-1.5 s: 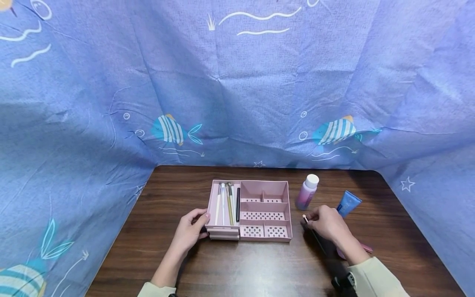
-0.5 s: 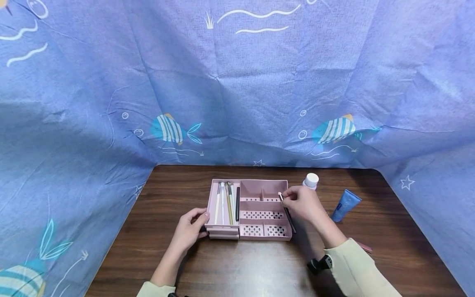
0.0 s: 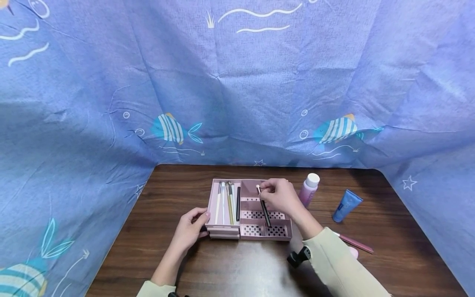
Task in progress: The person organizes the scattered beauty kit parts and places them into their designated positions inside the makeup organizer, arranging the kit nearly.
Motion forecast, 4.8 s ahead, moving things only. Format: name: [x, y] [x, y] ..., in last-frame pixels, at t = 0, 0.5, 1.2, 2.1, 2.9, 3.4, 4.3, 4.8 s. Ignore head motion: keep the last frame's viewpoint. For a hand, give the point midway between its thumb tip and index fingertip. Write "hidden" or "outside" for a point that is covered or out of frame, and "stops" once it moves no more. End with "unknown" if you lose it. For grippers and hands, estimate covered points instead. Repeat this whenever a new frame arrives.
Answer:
black makeup brush: [264, 207] [245, 203] [229, 203] stops
right hand: [262, 193] [244, 189] [230, 190] [224, 196] [225, 198] [232, 200] [267, 215] [288, 218]

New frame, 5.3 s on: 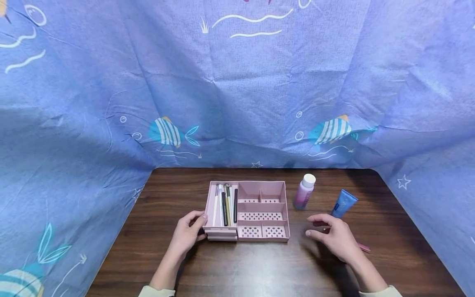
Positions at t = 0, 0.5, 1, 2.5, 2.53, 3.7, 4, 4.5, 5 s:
pink makeup sponge: [344, 253] [344, 253] [344, 253] [327, 241] [326, 240] [266, 225] [255, 226] [249, 231] [249, 230]
right hand: [308, 227] [329, 239] [339, 249] [323, 238] [322, 237] [264, 226] [253, 229] [248, 233] [252, 235]

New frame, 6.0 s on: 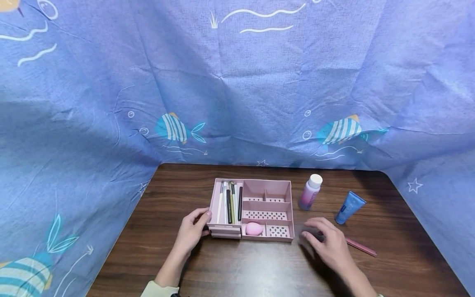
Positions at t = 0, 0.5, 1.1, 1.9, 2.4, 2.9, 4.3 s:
red lip gloss with silver cap: [353, 243] [353, 243] [343, 238] [341, 239] [335, 235] [317, 220] [260, 214]
right hand: [306, 231] [329, 232] [336, 237] [336, 238] [332, 232] [314, 216] [256, 213]

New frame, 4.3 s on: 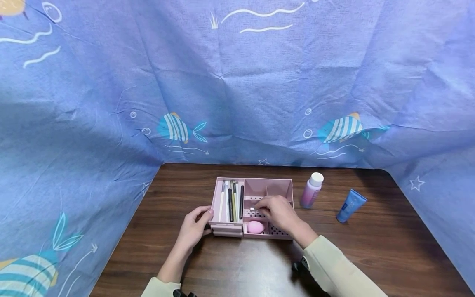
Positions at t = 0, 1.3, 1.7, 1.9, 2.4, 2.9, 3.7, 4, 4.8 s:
right hand: [257, 211] [260, 214] [264, 212] [268, 212] [287, 214] [317, 218] [357, 222] [359, 211] [358, 211]

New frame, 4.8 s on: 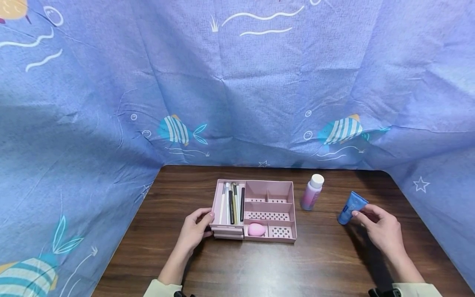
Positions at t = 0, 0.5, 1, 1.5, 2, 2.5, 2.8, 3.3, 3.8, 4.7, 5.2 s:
blue cosmetic tube: [353, 208] [349, 206] [337, 196] [311, 190] [283, 186] [266, 185] [261, 187] [255, 191] stops
right hand: [359, 212] [356, 209] [344, 198] [317, 191] [288, 186] [272, 186] [264, 188] [258, 192] [258, 194] [273, 197] [286, 200]

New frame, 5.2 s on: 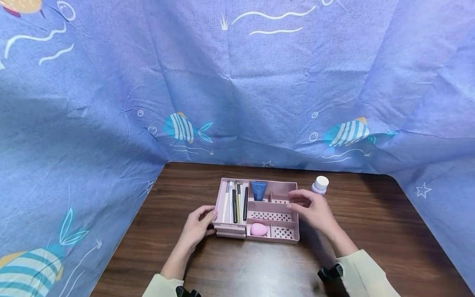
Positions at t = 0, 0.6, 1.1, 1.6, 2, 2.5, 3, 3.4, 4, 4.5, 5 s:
pink bottle with white cap: [318, 187] [318, 187] [318, 187] [318, 195] [317, 193] [317, 192] [317, 186] [311, 182] [292, 179] [283, 185] [282, 191]
right hand: [290, 201] [314, 208] [327, 200] [322, 192] [320, 190] [321, 188] [321, 181] [316, 176] [297, 173] [288, 181] [286, 188]

